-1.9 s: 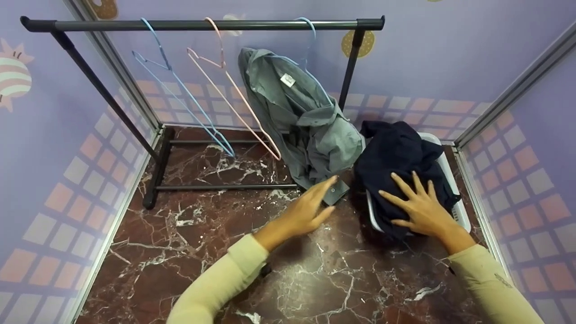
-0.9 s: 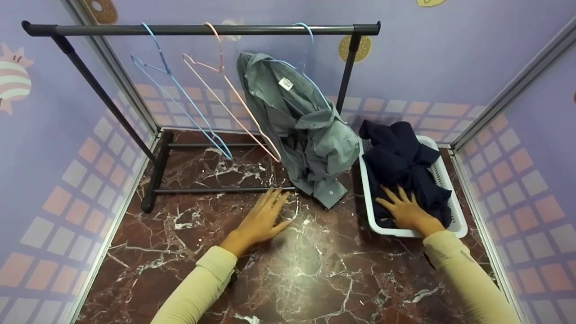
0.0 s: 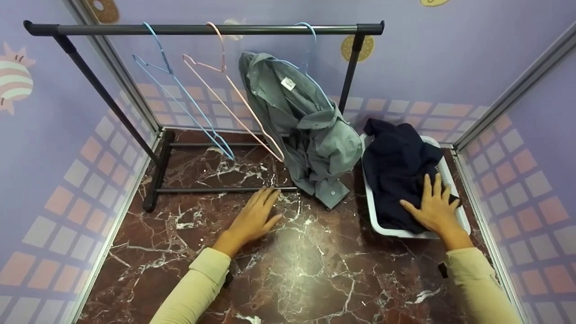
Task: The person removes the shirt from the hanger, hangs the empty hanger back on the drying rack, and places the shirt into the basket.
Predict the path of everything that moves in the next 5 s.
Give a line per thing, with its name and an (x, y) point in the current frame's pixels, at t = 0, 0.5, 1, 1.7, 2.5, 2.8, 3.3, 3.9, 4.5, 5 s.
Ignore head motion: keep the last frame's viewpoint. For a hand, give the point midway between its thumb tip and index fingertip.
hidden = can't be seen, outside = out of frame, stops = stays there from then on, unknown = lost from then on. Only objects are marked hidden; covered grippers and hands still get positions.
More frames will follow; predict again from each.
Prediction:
left hand: (277, 198) (272, 198) (270, 197) (269, 198) (265, 198) stops
right hand: (410, 183) (402, 190) (408, 165) (368, 152) (370, 172) (370, 153) (365, 142) (364, 167) (397, 139) (390, 157)

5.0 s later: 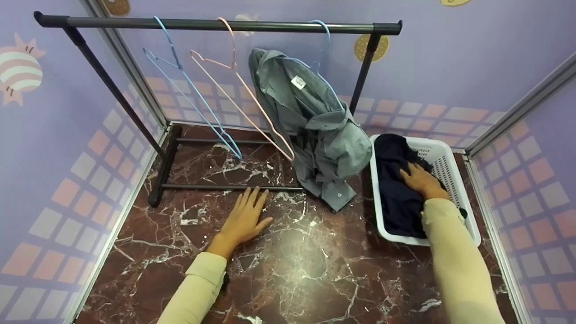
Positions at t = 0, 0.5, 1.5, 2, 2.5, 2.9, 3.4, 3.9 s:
left hand: (267, 200) (269, 198) (283, 187) (287, 158) (285, 130) (279, 117) (278, 103) (272, 80)
right hand: (399, 161) (403, 152) (390, 146) (362, 127) (342, 112) (335, 113) (337, 113) (342, 112)

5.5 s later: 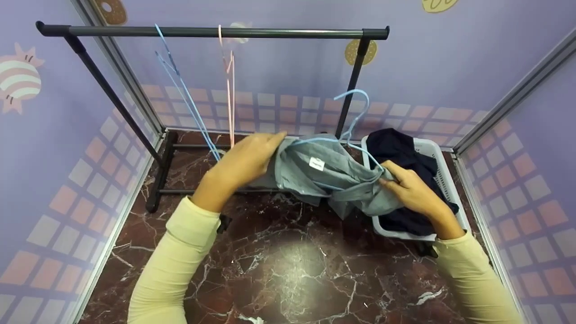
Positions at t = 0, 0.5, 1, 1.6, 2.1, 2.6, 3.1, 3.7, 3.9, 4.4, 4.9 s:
grey-green shirt: (322, 176) (322, 182) (319, 187) (318, 188) (319, 186) (318, 186) (317, 181) (317, 177) (316, 177) (316, 177) (315, 181)
light blue hanger: (340, 155) (334, 173) (330, 187) (328, 189) (329, 186) (325, 185) (319, 180) (311, 173) (302, 164) (295, 156) (300, 159)
left hand: (275, 141) (274, 171) (272, 188) (274, 189) (287, 180) (307, 176) (301, 170) (291, 163) (280, 158) (274, 151) (281, 148)
right hand: (373, 174) (370, 187) (363, 194) (363, 197) (362, 196) (355, 195) (351, 184) (362, 179) (371, 177) (374, 176) (354, 186)

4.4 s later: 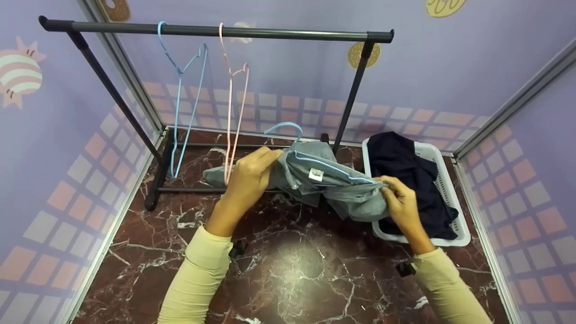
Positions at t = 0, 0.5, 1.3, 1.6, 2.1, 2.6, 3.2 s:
grey-green shirt: (317, 179) (315, 183) (314, 188) (314, 188) (316, 189) (313, 189) (309, 189)
light blue hanger: (296, 157) (301, 161) (309, 162) (315, 165) (318, 167) (344, 165) (397, 140)
left hand: (276, 152) (283, 149) (292, 152) (298, 152) (297, 152) (285, 155) (268, 140)
right hand: (375, 180) (355, 189) (362, 177) (352, 185) (353, 189) (378, 188) (416, 175)

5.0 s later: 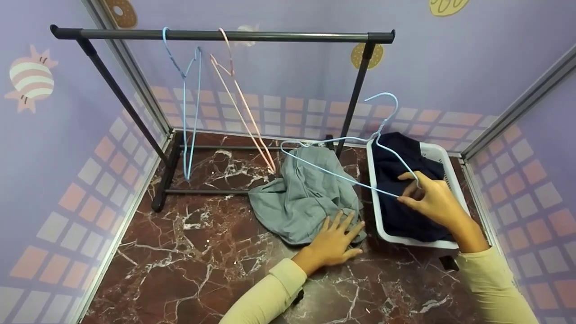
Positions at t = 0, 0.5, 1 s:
left hand: (359, 231) (346, 213) (297, 130)

